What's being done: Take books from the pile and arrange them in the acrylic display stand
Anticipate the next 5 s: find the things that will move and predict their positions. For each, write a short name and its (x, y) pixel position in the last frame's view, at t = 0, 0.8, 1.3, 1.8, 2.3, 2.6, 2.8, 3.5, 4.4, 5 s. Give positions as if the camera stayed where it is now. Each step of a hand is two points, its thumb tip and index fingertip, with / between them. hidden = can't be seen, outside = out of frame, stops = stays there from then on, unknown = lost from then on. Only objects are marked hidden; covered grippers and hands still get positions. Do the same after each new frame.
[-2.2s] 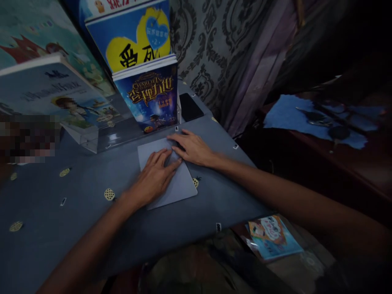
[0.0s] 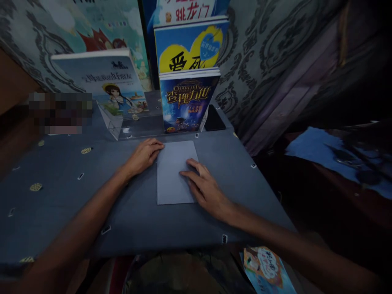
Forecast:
gray notebook: (178, 172) (178, 171) (179, 168) (161, 145) (155, 147) (145, 140) (132, 134) (114, 117) (102, 72) (115, 87)
light blue book with a girl on the cover: (110, 88) (110, 88) (110, 88) (110, 88) (110, 88) (110, 88) (110, 88) (110, 88) (96, 41) (104, 50)
left hand: (160, 150)/(166, 149) (163, 155)/(161, 144) (171, 162)/(173, 145) (142, 146)/(146, 122) (143, 149)/(145, 133) (137, 144)/(136, 129) (128, 140)/(125, 126) (104, 124)/(101, 121) (91, 92)/(84, 80) (100, 101)/(94, 92)
right hand: (190, 182)/(178, 174) (194, 178)/(180, 168) (190, 174)/(190, 155) (181, 155)/(177, 156) (183, 156)/(172, 141) (175, 144)/(162, 128) (164, 138)/(149, 123) (142, 116)/(129, 106) (138, 79)/(127, 77) (142, 93)/(135, 86)

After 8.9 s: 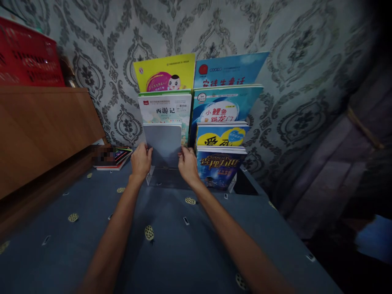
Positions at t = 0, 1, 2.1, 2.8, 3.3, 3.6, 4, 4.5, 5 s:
red and black folk culture book: (113, 156) (113, 156) (111, 158) (110, 163) (113, 165) (112, 176) (115, 188) (119, 197) (132, 210)
left hand: (150, 149)/(148, 150) (144, 151)/(145, 146) (122, 164)/(115, 158) (111, 172)/(113, 170) (115, 173)/(117, 165) (114, 188)/(117, 183) (115, 172)/(111, 172) (118, 178)/(116, 179) (130, 185)/(120, 189)
right hand: (182, 155)/(177, 145) (181, 159)/(176, 149) (165, 216)/(158, 215) (165, 216)/(159, 216) (166, 216)/(159, 217) (165, 215)/(159, 218) (165, 216)/(158, 217) (164, 215)/(158, 217) (169, 206)/(161, 204)

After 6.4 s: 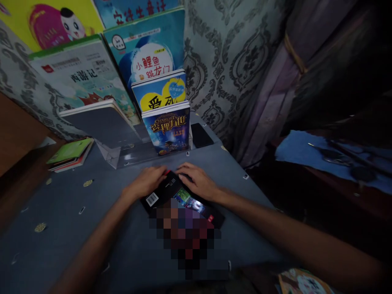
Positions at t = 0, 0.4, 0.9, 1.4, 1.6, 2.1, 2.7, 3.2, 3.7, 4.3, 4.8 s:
red and black folk culture book: (182, 214) (197, 217) (196, 209) (198, 201) (193, 203) stops
left hand: (166, 176)/(166, 178) (167, 182)/(167, 176) (167, 196)/(166, 185) (164, 190)/(168, 184) (165, 190)/(169, 182) (166, 193)/(169, 183) (164, 190)/(167, 182) (196, 182)/(198, 173) (226, 247)/(235, 231) (215, 219)/(222, 210) (166, 171)/(171, 169)
right hand: (180, 176)/(172, 175) (184, 173)/(177, 172) (189, 169)/(179, 166) (165, 194)/(159, 179) (166, 196)/(162, 178) (191, 174)/(180, 166) (191, 163)/(184, 159) (192, 160)/(184, 158) (192, 161)/(185, 158) (193, 161)/(184, 157) (166, 204)/(159, 193)

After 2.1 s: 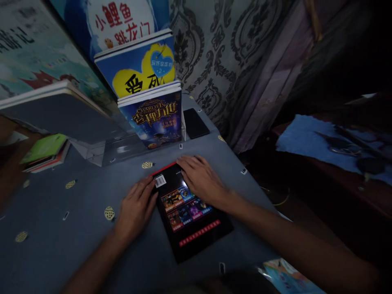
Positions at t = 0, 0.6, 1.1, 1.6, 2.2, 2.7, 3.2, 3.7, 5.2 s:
red and black folk culture book: (190, 209) (190, 209) (190, 209) (190, 209) (190, 209) (190, 209) (190, 209) (179, 191) (160, 200)
left hand: (156, 194)/(159, 182) (153, 191)/(157, 180) (188, 180)/(191, 169) (220, 253)/(230, 234) (209, 223)/(217, 211) (155, 169)/(162, 165) (153, 169)/(157, 162) (156, 167)/(160, 160) (181, 180)/(175, 183)
right hand: (183, 171)/(171, 163) (183, 159)/(175, 154) (183, 155)/(175, 152) (184, 156)/(176, 153) (185, 155)/(176, 150) (156, 207)/(148, 195) (173, 225)/(166, 195) (182, 202)/(178, 180) (196, 148)/(186, 146)

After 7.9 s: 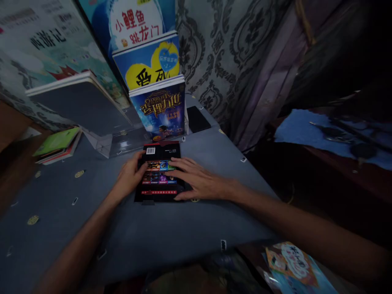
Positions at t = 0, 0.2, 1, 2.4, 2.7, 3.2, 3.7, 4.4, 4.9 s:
red and black folk culture book: (160, 171) (159, 171) (150, 161) (150, 182) (150, 183) (151, 183) (156, 178) (163, 170) (162, 171)
left hand: (148, 162)/(147, 152) (145, 159)/(143, 152) (132, 166)/(134, 158) (177, 166)/(172, 162) (175, 166)/(171, 169) (176, 168)/(173, 166) (147, 167)/(148, 165) (171, 196)/(174, 182) (161, 177)/(161, 167)
right hand: (174, 200)/(164, 175) (175, 201)/(164, 176) (182, 153)/(176, 152) (193, 152)/(184, 143) (193, 152)/(184, 144) (188, 161)/(176, 157) (179, 157)/(166, 151) (172, 168)/(165, 159) (173, 190)/(166, 164)

